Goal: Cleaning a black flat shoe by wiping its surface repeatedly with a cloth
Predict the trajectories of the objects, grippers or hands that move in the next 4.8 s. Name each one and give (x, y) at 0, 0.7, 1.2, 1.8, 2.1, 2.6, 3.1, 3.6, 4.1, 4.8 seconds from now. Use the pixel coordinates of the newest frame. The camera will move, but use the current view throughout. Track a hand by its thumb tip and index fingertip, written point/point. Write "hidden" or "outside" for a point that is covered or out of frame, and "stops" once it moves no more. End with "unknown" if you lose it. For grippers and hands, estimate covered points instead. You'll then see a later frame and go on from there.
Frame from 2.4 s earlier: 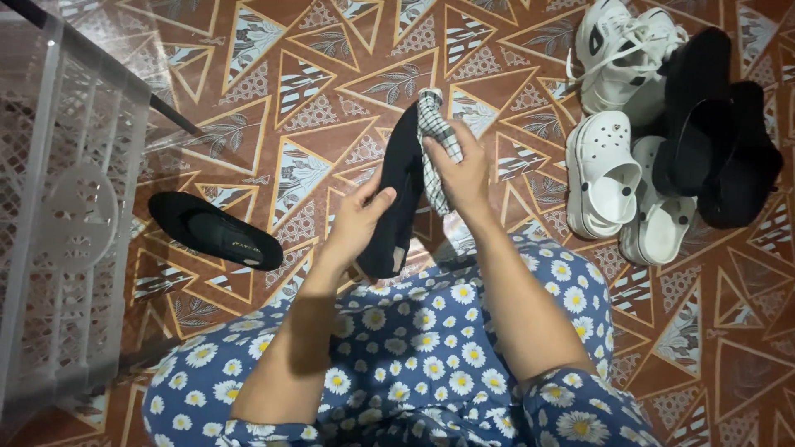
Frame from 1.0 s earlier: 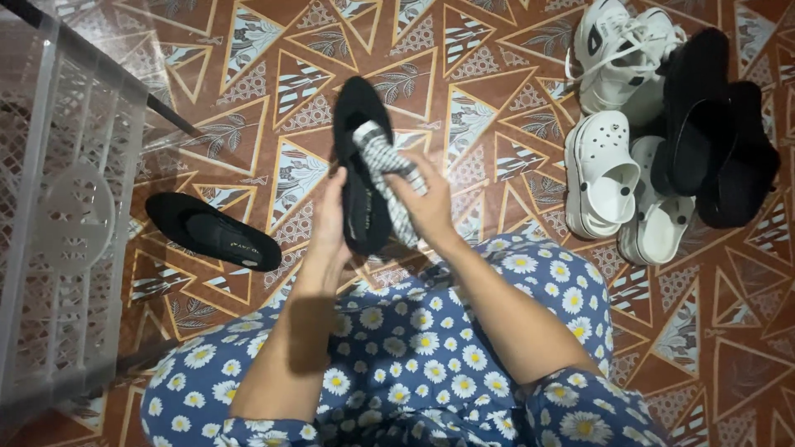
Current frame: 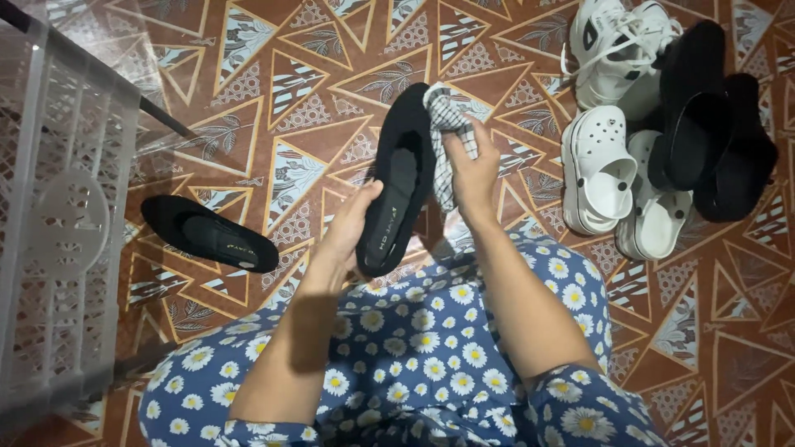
black flat shoe: (399, 180) (388, 172) (380, 167) (405, 198) (394, 203) (410, 212) (404, 216) (389, 201) stops
white checkered cloth: (448, 139) (432, 149) (416, 160) (463, 133) (436, 146) (461, 135) (441, 139) (392, 170) (408, 156) (424, 147)
left hand: (383, 184)/(389, 182) (375, 178)/(384, 187) (367, 177)/(375, 179) (397, 195)/(397, 180) (387, 194)/(384, 176) (410, 211)/(402, 183) (410, 217)/(404, 187) (394, 207)/(387, 185) (391, 205)/(380, 175) (392, 197)/(381, 172)
right hand: (444, 138)/(455, 116) (433, 147)/(441, 125) (413, 149)/(425, 125) (462, 129)/(474, 110) (433, 147)/(446, 124) (457, 134)/(466, 113) (446, 141)/(447, 119) (396, 182)/(391, 155) (411, 166)/(408, 140) (420, 152)/(426, 127)

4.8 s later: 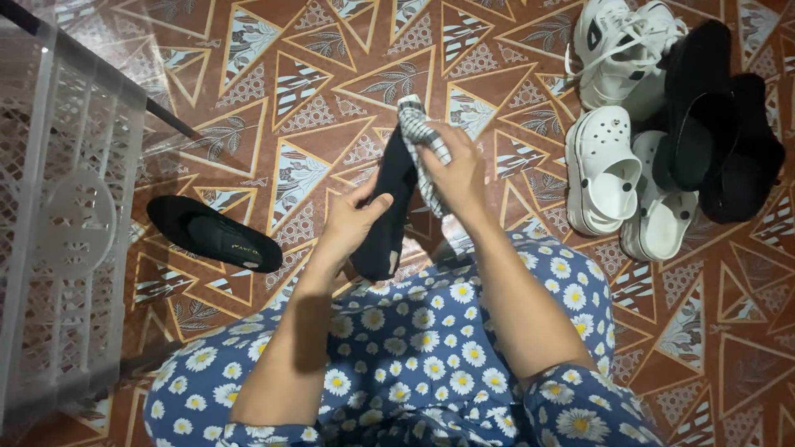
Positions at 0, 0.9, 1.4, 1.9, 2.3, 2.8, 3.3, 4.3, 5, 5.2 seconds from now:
black flat shoe: (391, 199) (416, 202) (401, 186) (358, 164) (371, 168) (390, 174) (372, 165) (381, 164) (393, 194) (409, 205)
white checkered cloth: (424, 147) (469, 130) (451, 132) (384, 174) (403, 162) (438, 142) (402, 162) (423, 156) (431, 143) (467, 129)
left hand: (392, 196)/(381, 171) (413, 200)/(410, 176) (390, 186)/(392, 177) (344, 166)/(356, 173) (357, 170)/(369, 172) (374, 175)/(386, 180) (359, 166)/(377, 175) (358, 168)/(390, 180) (381, 188)/(380, 173) (400, 199)/(398, 180)
right hand: (419, 152)/(425, 127) (458, 122)/(474, 107) (446, 128)/(456, 114) (377, 174)/(387, 150) (397, 163)/(410, 141) (431, 138)/(441, 120) (400, 161)/(412, 141) (420, 149)/(428, 127) (427, 144)/(435, 126) (463, 128)/(474, 110)

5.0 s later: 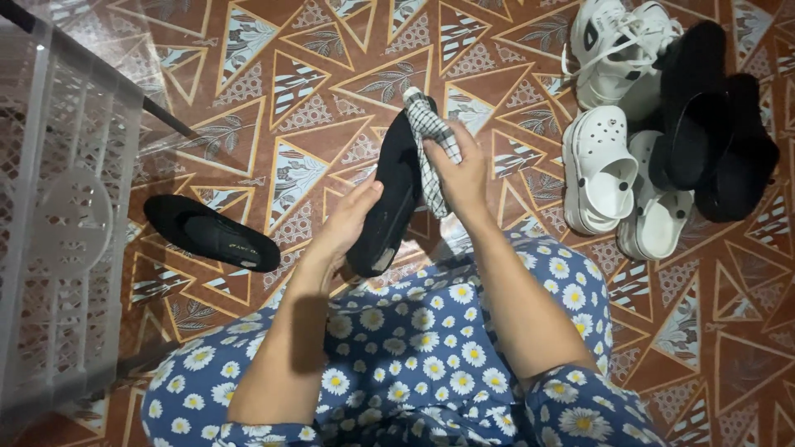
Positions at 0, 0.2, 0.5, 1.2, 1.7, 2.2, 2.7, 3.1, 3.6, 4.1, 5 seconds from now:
black flat shoe: (391, 194) (408, 204) (391, 198) (393, 202) (399, 201) (403, 207) (397, 202) (396, 198) (416, 204) (423, 203) (379, 172)
white checkered cloth: (430, 143) (466, 129) (410, 154) (401, 162) (415, 151) (431, 141) (413, 151) (425, 148) (472, 126) (480, 123) (402, 157)
left hand: (380, 188)/(379, 173) (399, 199)/(397, 179) (387, 191)/(382, 169) (406, 205)/(385, 180) (417, 225)/(396, 177) (416, 234)/(401, 173) (405, 236)/(397, 176) (400, 232)/(391, 173) (408, 238)/(404, 182) (415, 236)/(408, 178) (355, 178)/(373, 171)
right hand: (425, 144)/(434, 125) (462, 127)/(472, 109) (415, 162)/(421, 136) (403, 175)/(405, 147) (422, 167)/(421, 143) (436, 151)/(437, 126) (421, 163)/(420, 136) (427, 156)/(428, 130) (464, 122)/(472, 108) (473, 116)/(485, 102) (390, 161)/(401, 138)

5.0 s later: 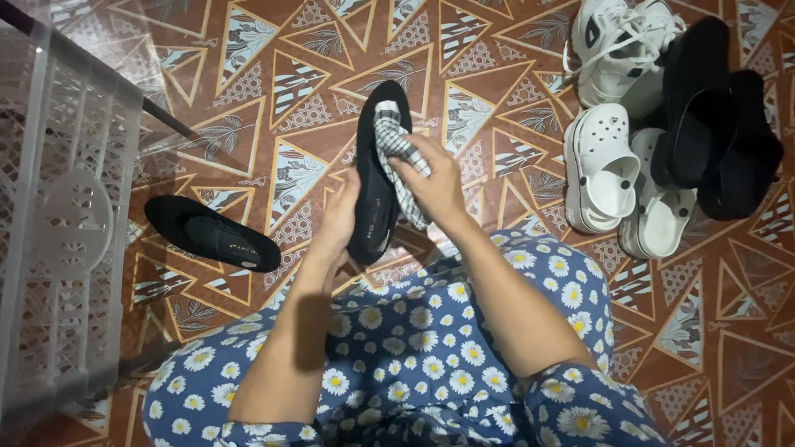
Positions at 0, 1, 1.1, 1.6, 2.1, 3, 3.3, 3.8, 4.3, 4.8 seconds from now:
black flat shoe: (376, 173) (399, 178) (389, 171) (383, 168) (355, 161) (332, 158) (318, 156) (290, 168) (299, 144) (375, 150)
white checkered cloth: (400, 158) (460, 127) (442, 133) (423, 152) (376, 177) (368, 198) (363, 205) (361, 212) (365, 194) (385, 178)
left hand: (352, 179)/(371, 171) (384, 182)/(401, 196) (374, 170)/(395, 184) (365, 168)/(386, 180) (340, 164)/(357, 167) (316, 159)/(345, 170) (306, 153)/(340, 160) (275, 171)/(303, 160) (304, 173)/(275, 152) (354, 170)/(352, 137)
right hand: (388, 162)/(399, 138) (452, 121)/(463, 109) (438, 137)/(461, 120) (420, 148)/(425, 129) (378, 180)/(384, 158) (364, 200)/(366, 179) (359, 206)/(362, 184) (348, 218)/(352, 201) (370, 213)/(366, 188) (388, 197)/(386, 172)

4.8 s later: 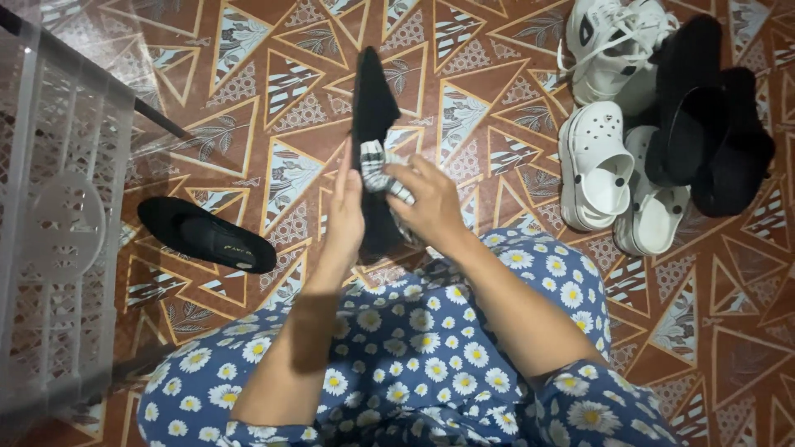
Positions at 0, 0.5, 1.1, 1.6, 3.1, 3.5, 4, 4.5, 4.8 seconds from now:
black flat shoe: (374, 149) (391, 162) (401, 172) (402, 179) (428, 196) (402, 184) (364, 158) (395, 172) (377, 162)
white checkered cloth: (384, 178) (395, 166) (408, 148) (414, 147) (490, 117) (449, 127) (393, 164) (459, 125) (430, 137)
left hand: (353, 168)/(350, 135) (372, 182)/(369, 160) (384, 187)/(383, 166) (412, 210)/(393, 165) (414, 210)/(413, 176) (397, 193)/(401, 166) (346, 172)/(370, 179) (373, 181)/(410, 194) (359, 171)/(399, 185)
right hand: (386, 196)/(385, 171) (399, 183)/(395, 156) (412, 169)/(410, 140) (413, 163)/(412, 135) (478, 112)/(489, 98) (439, 129)/(452, 112) (381, 172)/(391, 147) (449, 126)/(461, 110) (418, 144)/(432, 123)

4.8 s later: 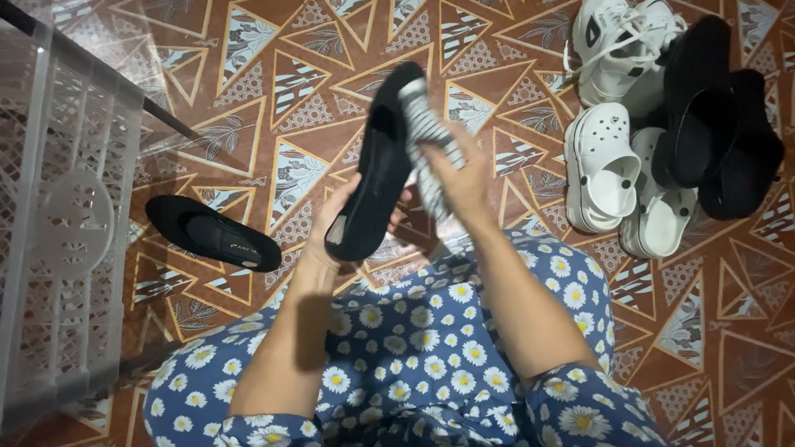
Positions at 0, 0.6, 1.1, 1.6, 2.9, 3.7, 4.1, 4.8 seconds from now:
black flat shoe: (378, 164) (377, 163) (393, 181) (395, 189) (390, 189) (402, 186) (365, 161) (360, 158)
white checkered cloth: (430, 139) (412, 155) (440, 138) (436, 142) (377, 171) (453, 129) (384, 174) (378, 182)
left hand: (360, 172)/(399, 186) (357, 171)/(393, 187) (379, 193)/(389, 179) (392, 192)/(398, 174) (392, 213)/(381, 183) (395, 193)/(399, 174) (346, 172)/(359, 177) (347, 167)/(360, 169)
right hand: (418, 146)/(432, 125) (403, 155)/(413, 134) (429, 139)/(442, 120) (422, 144)/(434, 126) (384, 195)/(379, 167) (438, 123)/(455, 111) (376, 180)/(389, 157) (375, 194)/(376, 168)

